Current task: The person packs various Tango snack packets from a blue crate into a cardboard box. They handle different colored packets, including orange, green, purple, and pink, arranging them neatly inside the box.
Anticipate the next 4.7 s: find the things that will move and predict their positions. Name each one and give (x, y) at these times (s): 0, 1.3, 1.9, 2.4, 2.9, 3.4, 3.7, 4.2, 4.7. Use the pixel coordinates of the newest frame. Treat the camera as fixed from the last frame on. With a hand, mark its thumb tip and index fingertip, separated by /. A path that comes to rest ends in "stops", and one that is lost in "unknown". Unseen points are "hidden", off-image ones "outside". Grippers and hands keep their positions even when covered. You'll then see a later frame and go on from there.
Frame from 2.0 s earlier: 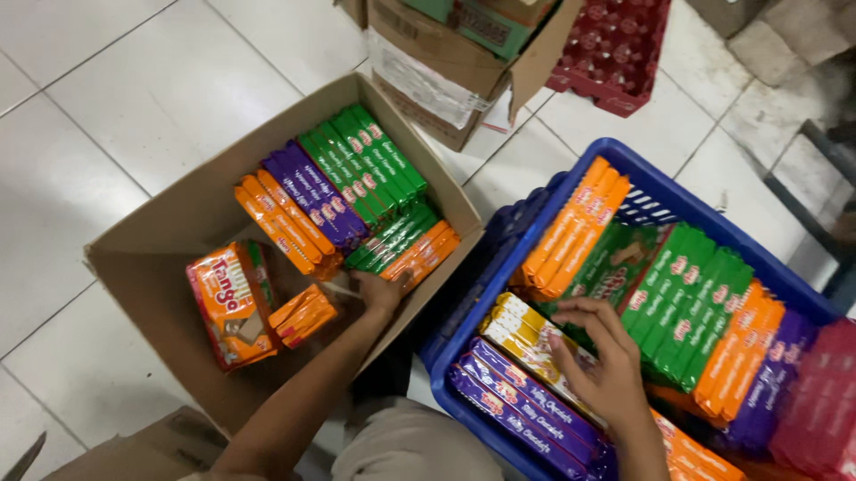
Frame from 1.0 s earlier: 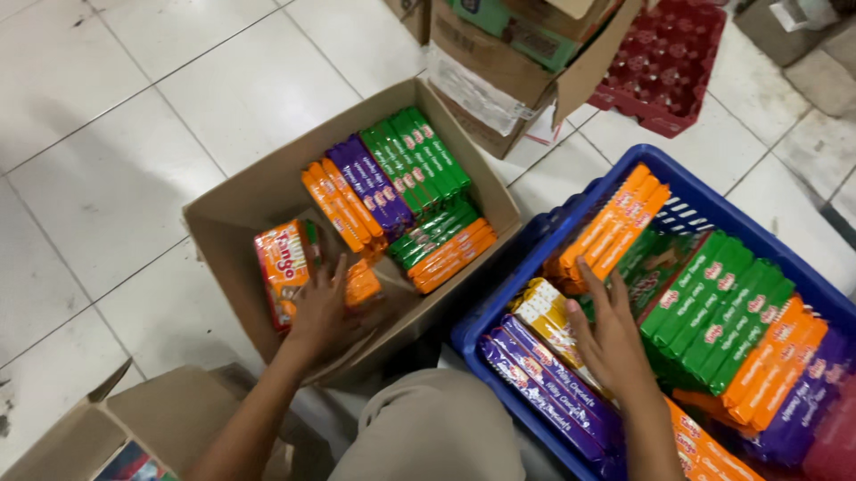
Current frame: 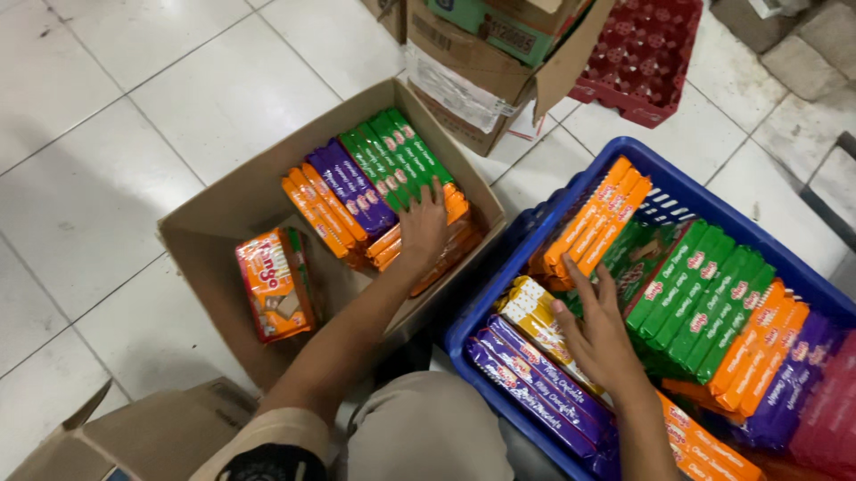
orange Tango packet bundle: (274, 285) (280, 281) (371, 246) (451, 252) (446, 255) (444, 259) (454, 242) (449, 248) (449, 248)
left hand: (453, 223)/(436, 181) (308, 245)/(255, 234) (377, 263)/(359, 211) (452, 265)/(451, 222) (447, 258)/(440, 244) (474, 235)/(453, 226) (469, 242)/(453, 220) (397, 309)/(428, 264) (399, 287)/(412, 245)

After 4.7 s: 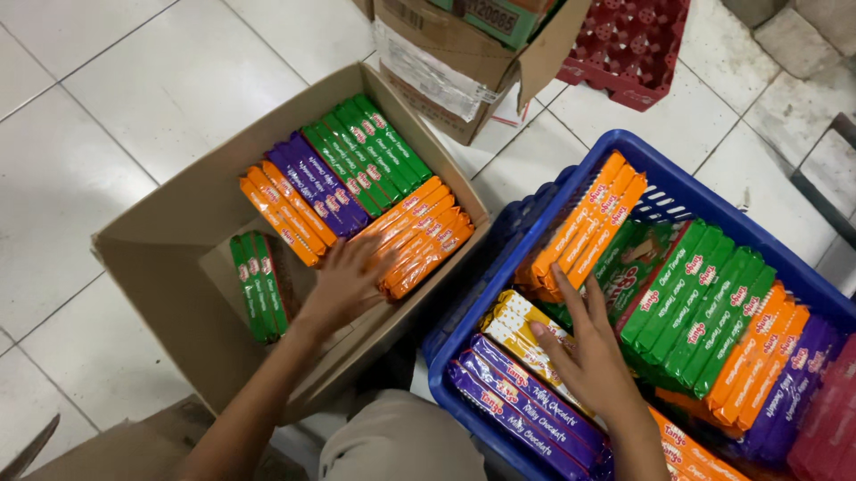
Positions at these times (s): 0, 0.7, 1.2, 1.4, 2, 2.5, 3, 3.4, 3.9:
green Tango packet bundle: (262, 286) (264, 317) (303, 340) (329, 325) (342, 332) (347, 317) (341, 336) stops
orange Tango packet bundle: (587, 224) (587, 224) (587, 224) (587, 224) (587, 224) (598, 236) (612, 253) (643, 223) (396, 170)
left hand: (376, 296)/(387, 251) (295, 308)/(232, 284) (317, 334)/(314, 308) (336, 341)/(337, 302) (358, 329)/(346, 304) (375, 326)/(344, 299) (509, 285)/(486, 261) (667, 242)/(616, 228) (379, 282)/(345, 196)
right hand: (536, 327)/(554, 266) (532, 332)/(548, 273) (537, 332)/(553, 273) (541, 334)/(555, 274) (538, 328)/(544, 270) (548, 301)/(577, 285) (629, 301)/(642, 318) (667, 331)/(673, 294) (580, 351)/(621, 289)

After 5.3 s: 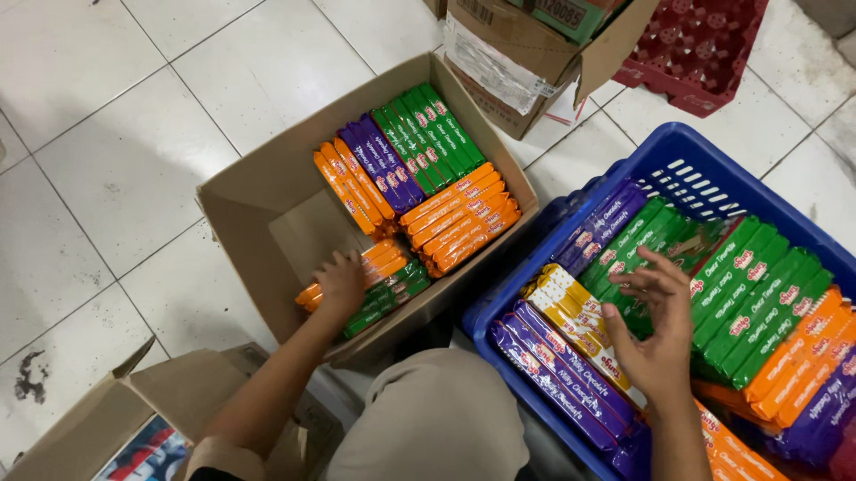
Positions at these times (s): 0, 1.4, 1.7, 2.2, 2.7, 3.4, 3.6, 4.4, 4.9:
orange Tango packet bundle: (354, 274) (361, 265) (362, 267) (380, 266) stops
green Tango packet bundle: (729, 282) (729, 282) (720, 268) (726, 267) (720, 280) (520, 162) (400, 178) (401, 282) (397, 291)
left hand: (358, 286)/(350, 259) (384, 258)/(351, 242) (393, 254)/(355, 245) (405, 272)/(371, 253) (493, 278)/(484, 284) (490, 199)/(456, 115) (389, 246)/(368, 177) (395, 315)/(387, 269) (393, 308)/(392, 267)
right hand: (610, 300)/(638, 271) (672, 290)/(765, 298) (663, 288)/(752, 289) (658, 287)/(728, 259) (749, 309)/(797, 282) (761, 360)/(743, 274) (769, 342)/(751, 282) (775, 316)/(786, 302) (700, 299)/(815, 325)

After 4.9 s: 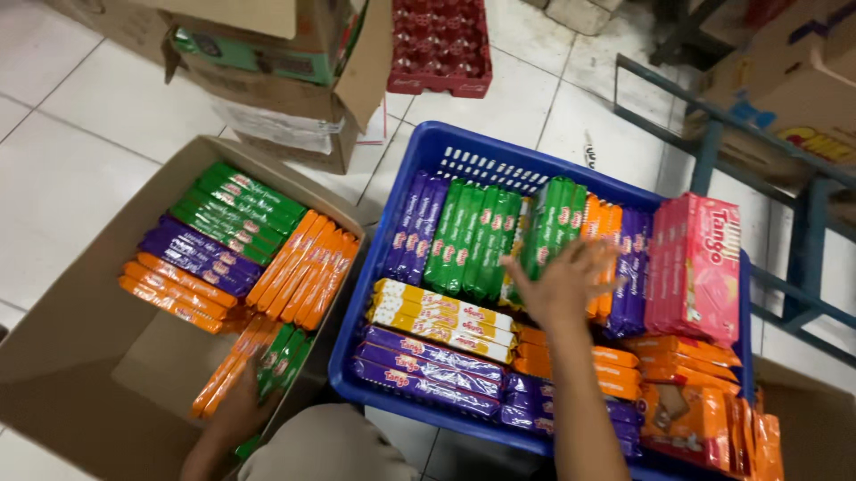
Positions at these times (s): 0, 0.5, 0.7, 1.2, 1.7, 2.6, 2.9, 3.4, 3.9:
green Tango packet bundle: (278, 374) (267, 389) (267, 374) stops
green Tango packet bundle: (554, 227) (546, 228) (518, 238) (445, 253) (194, 273) (217, 363) (221, 365) (208, 381) (224, 378)
left hand: (283, 393)/(265, 353) (274, 369)/(253, 347) (269, 352)/(261, 344) (440, 280)/(408, 216) (215, 331)/(154, 287) (238, 381)/(204, 357) (240, 386)/(209, 358) (261, 339)/(210, 341) (271, 332)/(219, 334)
right hand: (504, 257)/(585, 237) (518, 269)/(555, 219) (513, 265)/(546, 212) (476, 315)/(497, 223) (495, 295)/(484, 228) (494, 277)/(485, 237) (501, 274)/(492, 238) (507, 267)/(505, 236) (534, 246)/(551, 232)

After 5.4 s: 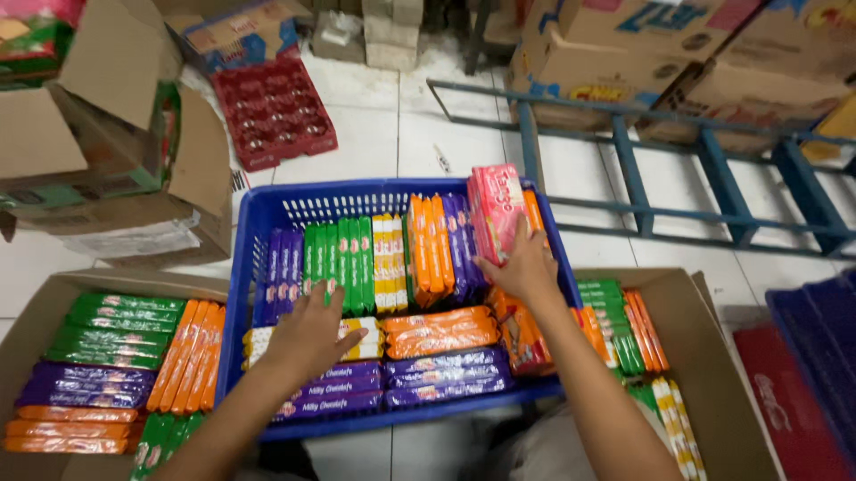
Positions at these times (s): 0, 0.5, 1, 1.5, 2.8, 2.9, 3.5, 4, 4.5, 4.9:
pink Tango packet bundle: (498, 214) (409, 226) (217, 251) (134, 368) (90, 394) stops
orange Tango packet bundle: (522, 334) (522, 334) (522, 334) (512, 344) (518, 330) (474, 338) (300, 324) (114, 326) (164, 348) (172, 351)
orange Tango packet bundle: (588, 334) (588, 334) (588, 334) (588, 334) (588, 334) (588, 334) (588, 334) (588, 334) (588, 334) (566, 351)
left hand: (361, 332)/(340, 288) (366, 284)/(342, 268) (227, 251)/(217, 252) (141, 349)/(119, 370) (324, 309)/(311, 242) (376, 358)/(370, 267) (293, 335)/(313, 309) (139, 325)/(123, 343) (173, 350)/(164, 368) (169, 356)/(142, 359)
right hand: (478, 260)/(522, 212) (437, 279)/(455, 213) (402, 319)/(417, 251) (501, 332)/(521, 295) (559, 358)/(591, 275) (539, 359)/(555, 273) (482, 282)/(475, 245) (545, 289)/(585, 251) (533, 336)/(533, 312) (547, 334)/(550, 300)

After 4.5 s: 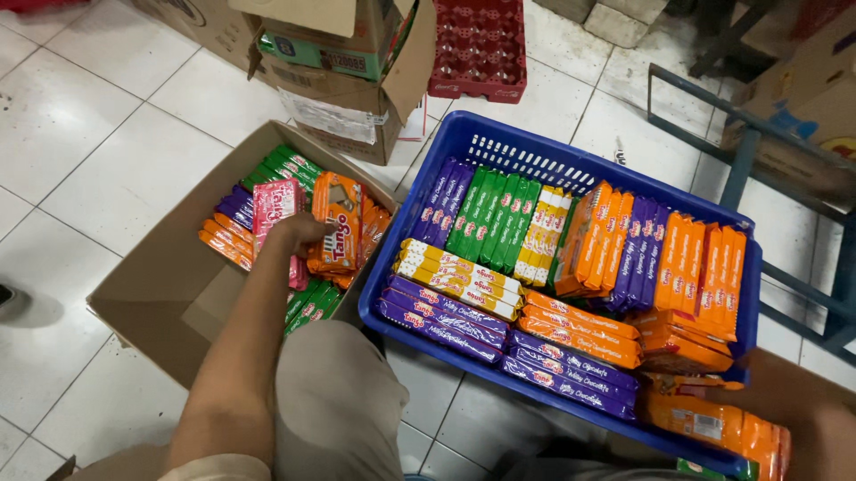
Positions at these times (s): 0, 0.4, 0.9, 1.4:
orange Tango packet bundle: (336, 223) (331, 227) (333, 232) (359, 216)
orange Tango packet bundle: (716, 428) (715, 425) (809, 422) (646, 298)
left hand: (338, 227)/(325, 238) (327, 230)/(306, 223) (352, 167)/(330, 173) (511, 277)/(536, 189)
right hand: (692, 391)/(698, 366) (703, 396)/(717, 362) (808, 428)/(855, 393) (720, 329)/(723, 296)

